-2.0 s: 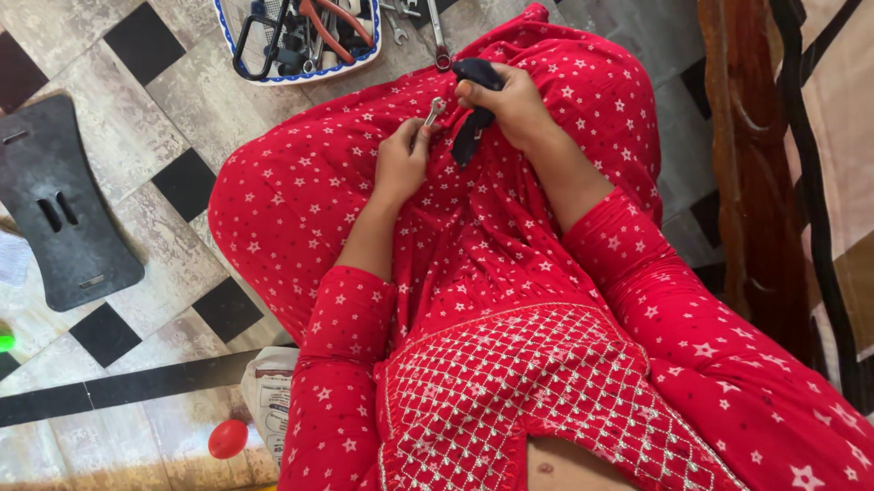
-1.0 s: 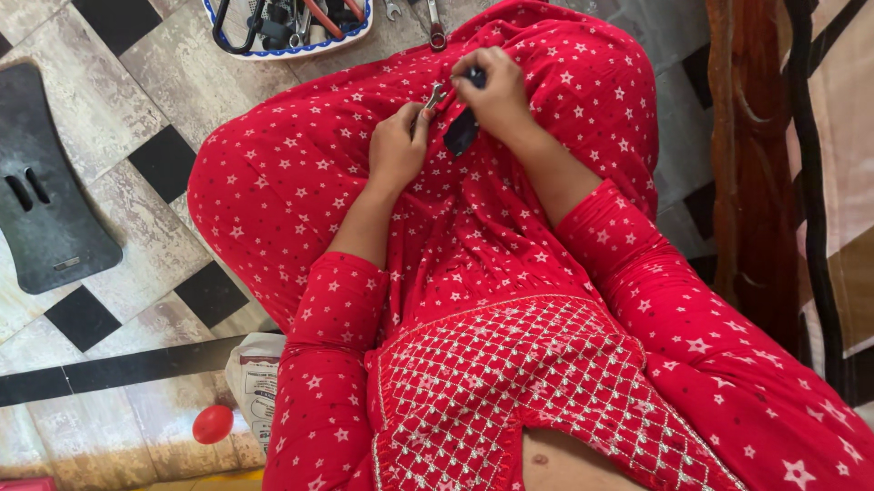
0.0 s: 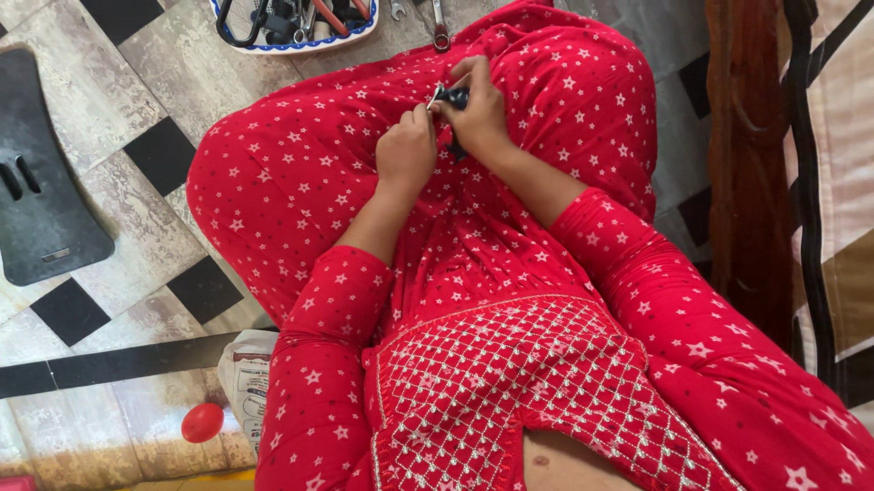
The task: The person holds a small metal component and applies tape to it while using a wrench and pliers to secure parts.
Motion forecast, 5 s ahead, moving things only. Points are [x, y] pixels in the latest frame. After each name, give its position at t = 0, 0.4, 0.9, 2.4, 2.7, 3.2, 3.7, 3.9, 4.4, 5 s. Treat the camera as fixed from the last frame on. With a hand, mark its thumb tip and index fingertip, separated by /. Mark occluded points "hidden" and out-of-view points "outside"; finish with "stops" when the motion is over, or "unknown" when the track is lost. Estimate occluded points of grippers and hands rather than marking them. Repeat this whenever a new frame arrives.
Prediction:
dark patterned cloth: [456, 106] [452, 89] [461, 117] [470, 170] [471, 163] [484, 127] [484, 106] [460, 98] [465, 107] [474, 101]
small silver wrench: [433, 101] [440, 112] [438, 84] [415, 102] [429, 64] [448, 85] [438, 80] [432, 86] [438, 92] [451, 100]
left hand: [429, 115]/[422, 117] [438, 113]/[440, 113] [432, 99]/[440, 96] [390, 74]/[390, 97] [403, 72]/[400, 66] [426, 88]/[422, 87] [428, 101]/[433, 87] [430, 108]/[430, 82] [437, 108]/[438, 84] [447, 129]/[451, 90]
right hand: [434, 103]/[460, 68] [446, 83]/[447, 65] [464, 64]/[449, 71] [433, 108]/[449, 126] [447, 77]/[449, 104] [457, 65]/[462, 67] [478, 45]/[482, 35] [461, 84]/[453, 44] [454, 76]/[447, 59] [469, 63]/[469, 41]

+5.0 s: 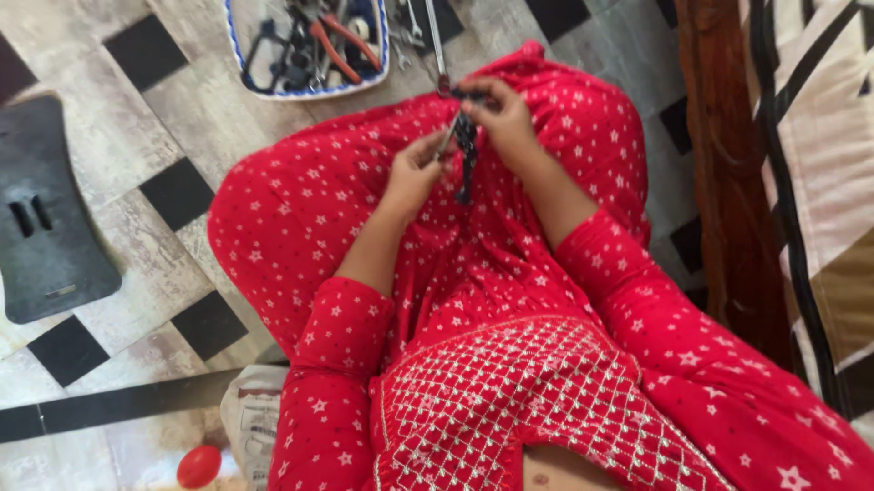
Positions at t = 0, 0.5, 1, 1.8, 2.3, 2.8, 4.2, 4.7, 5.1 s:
dark patterned cloth: [467, 139] [477, 134] [455, 118] [426, 155] [423, 159] [460, 119] [454, 137] [449, 154] [439, 154]
small silver wrench: [447, 139] [433, 129] [441, 130] [430, 119] [427, 135] [430, 135] [428, 139] [428, 136] [421, 142]
left hand: [443, 164]/[446, 131] [422, 142]/[428, 143] [433, 150]/[438, 125] [398, 127]/[428, 123] [399, 132]/[425, 140] [413, 134]/[428, 157] [416, 142]/[426, 156] [416, 141]/[424, 153] [414, 140]/[420, 152]
right hand: [462, 107]/[462, 88] [493, 97]/[494, 83] [454, 112]/[446, 92] [442, 158]/[429, 144] [441, 156]/[425, 146] [476, 91]/[473, 79] [443, 118]/[449, 104] [453, 126]/[445, 118] [442, 137]/[433, 135]

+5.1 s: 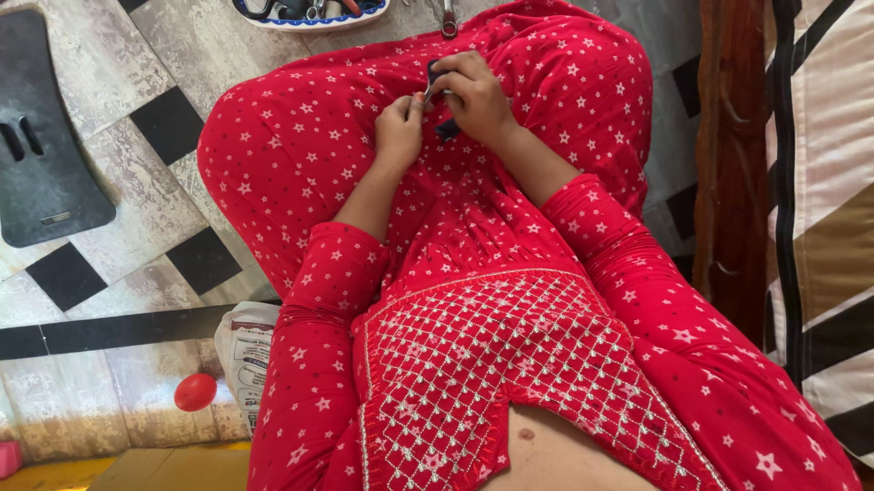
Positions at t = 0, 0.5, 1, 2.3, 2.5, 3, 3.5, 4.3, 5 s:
dark patterned cloth: [445, 109] [447, 110] [452, 101] [474, 65] [472, 55] [484, 51] [486, 47] [489, 23] outside
small silver wrench: [427, 95] [432, 95] [436, 93] outside outside hidden hidden hidden hidden
left hand: [420, 93]/[426, 107] [422, 96]/[430, 106] [425, 96]/[433, 108] outside outside outside outside outside [449, 0]/outside
right hand: [450, 90]/[440, 87] [454, 86]/[444, 82] [457, 83]/[448, 76] outside outside outside outside outside outside

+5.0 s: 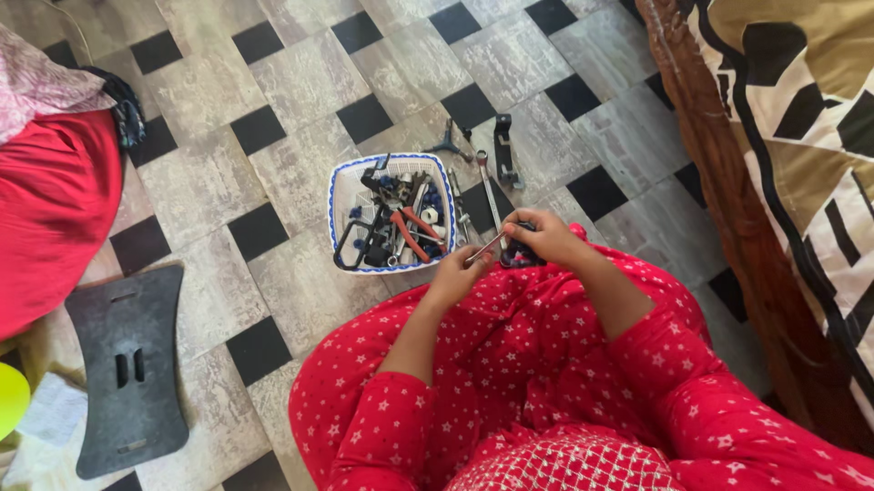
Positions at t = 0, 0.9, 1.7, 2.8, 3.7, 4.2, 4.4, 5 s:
dark patterned cloth: [519, 248] [488, 238] [490, 248] [497, 238] [474, 262] [476, 255] [471, 258] [488, 264]
tiny silver wrench: [485, 247] [475, 244] [468, 249] [470, 240] [462, 243] [456, 247] [453, 250] [451, 242]
left hand: [489, 256]/[486, 253] [473, 253]/[484, 250] [466, 256]/[469, 250] [466, 251]/[472, 254] [468, 247]/[465, 237] [461, 245]/[455, 244] [458, 247]/[456, 249] [437, 241]/[439, 243]
right hand: [504, 228]/[504, 231] [484, 213]/[479, 209] [477, 247]/[471, 232] [503, 214]/[492, 220] [472, 238]/[470, 249] [465, 259]/[471, 262] [458, 266]/[472, 259] [484, 236]/[484, 245]

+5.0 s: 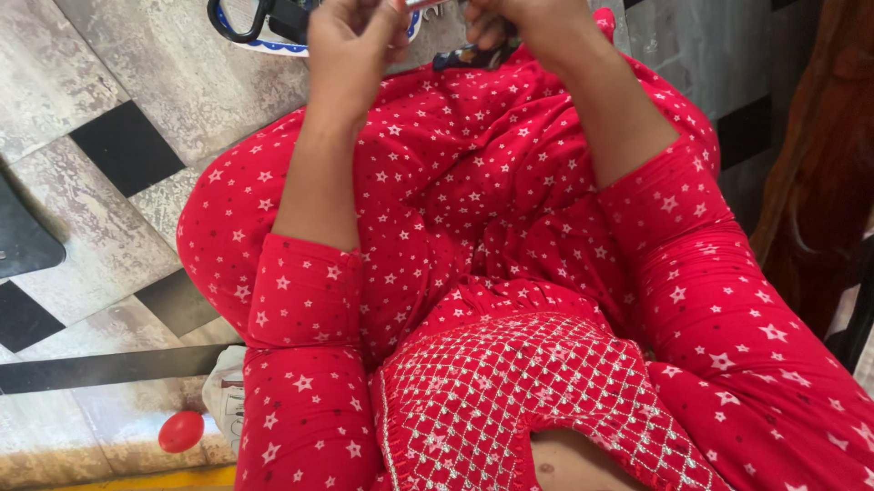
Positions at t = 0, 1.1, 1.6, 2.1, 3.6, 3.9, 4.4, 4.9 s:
dark patterned cloth: [478, 52] [484, 43] [478, 39] [471, 18] hidden [452, 11] [455, 36] outside
tiny silver wrench: [421, 4] [440, 16] [444, 32] [451, 9] hidden hidden hidden hidden
left hand: outside/[398, 3] [426, 18]/[436, 32] [446, 36]/[443, 45] [435, 20]/[441, 43] outside outside outside [409, 2]/outside
right hand: outside/[477, 12] [498, 4]/[498, 6] [470, 11]/[468, 4] outside unknown

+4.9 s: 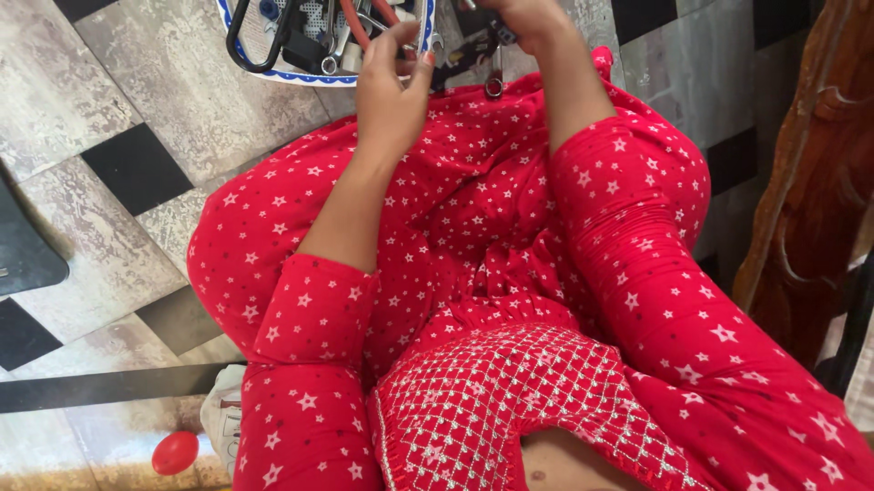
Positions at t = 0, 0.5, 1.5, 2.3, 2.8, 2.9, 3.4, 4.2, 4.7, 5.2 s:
dark patterned cloth: [472, 49] [501, 94] [513, 29] [465, 112] [475, 78] [498, 52] [467, 100] [448, 107] [464, 102] [488, 101]
thin silver metal rod: [468, 4] [471, 51] [434, 49] [456, 92] [452, 60] [450, 57] [430, 63] [436, 68] [442, 74] [449, 66]
left hand: [427, 55]/[411, 21] [454, 73]/[444, 48] [453, 87]/[435, 39] [460, 77]/[458, 72] [425, 45]/[429, 43] [418, 43]/[421, 44] [447, 82]/[436, 50] [445, 71]/[445, 60] [430, 60]/[433, 57] [428, 57]/[429, 58]
right hand: outside/[468, 3] [477, 40]/[475, 41] [512, 29]/outside [463, 105]/[482, 92] [494, 64]/[493, 55] [539, 24]/[515, 29] [461, 105]/[447, 49] [449, 96]/[450, 74] [444, 90]/[472, 91] [474, 93]/[485, 64]

